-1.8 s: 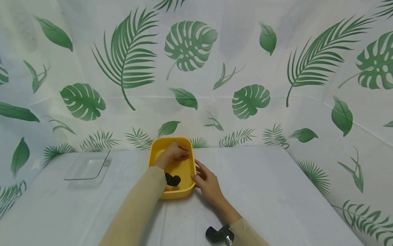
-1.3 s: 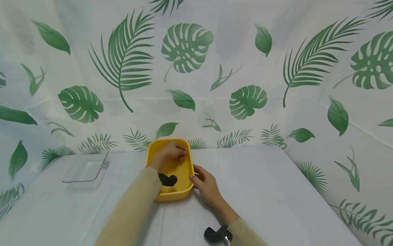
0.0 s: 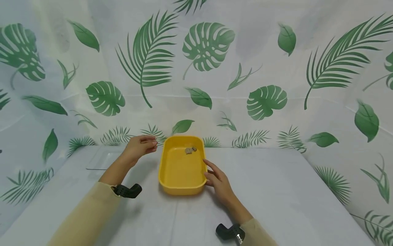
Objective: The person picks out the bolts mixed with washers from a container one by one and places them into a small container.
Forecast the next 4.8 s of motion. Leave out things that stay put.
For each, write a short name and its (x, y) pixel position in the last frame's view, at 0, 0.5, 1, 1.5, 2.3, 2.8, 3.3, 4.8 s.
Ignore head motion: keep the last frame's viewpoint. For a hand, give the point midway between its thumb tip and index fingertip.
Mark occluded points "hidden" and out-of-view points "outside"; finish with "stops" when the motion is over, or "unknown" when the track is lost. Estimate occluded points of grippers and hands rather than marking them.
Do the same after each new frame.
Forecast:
small metal bolt: (158, 144) (119, 145) (110, 148) (115, 150) (119, 153) (121, 154) stops
left hand: (163, 140) (126, 143) (118, 148) (122, 151) (126, 155) (127, 156) (126, 153) (178, 139)

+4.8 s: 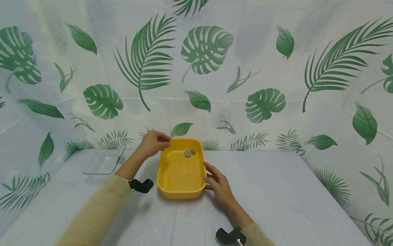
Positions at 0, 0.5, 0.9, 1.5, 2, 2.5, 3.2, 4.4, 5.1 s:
small metal bolt: hidden hidden hidden hidden hidden hidden (190, 153) (188, 153) (177, 150)
left hand: (177, 142) (189, 143) (194, 147) (195, 153) (192, 154) (195, 157) (195, 158) (192, 154) (181, 150)

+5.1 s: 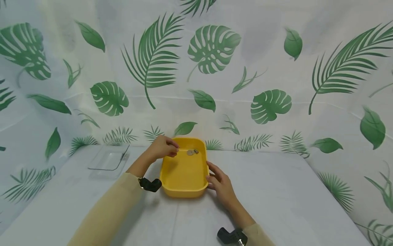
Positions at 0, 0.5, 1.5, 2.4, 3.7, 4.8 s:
small metal bolt: (181, 149) (158, 147) (124, 148) (121, 154) (120, 157) (121, 158)
left hand: (185, 149) (164, 146) (130, 146) (127, 154) (126, 152) (188, 138)

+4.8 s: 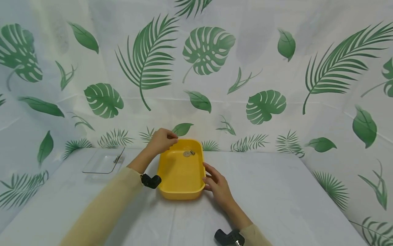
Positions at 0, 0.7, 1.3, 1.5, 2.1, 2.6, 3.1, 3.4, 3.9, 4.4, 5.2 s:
small metal bolt: (193, 152) (193, 152) (193, 152) (193, 152) (192, 154) (191, 153) (192, 151) (192, 149) (184, 146) (163, 144) (122, 146)
left hand: (185, 139) (195, 150) (195, 154) (195, 154) (199, 154) (199, 154) (199, 153) (199, 151) (191, 147) (170, 145) (130, 146)

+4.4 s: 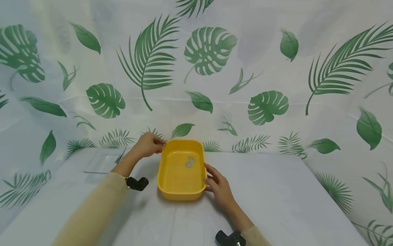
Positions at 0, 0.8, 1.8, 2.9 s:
small metal bolt: (164, 145) (124, 146) (116, 157) (116, 159)
left hand: (172, 146) (131, 146) (123, 159) (121, 158)

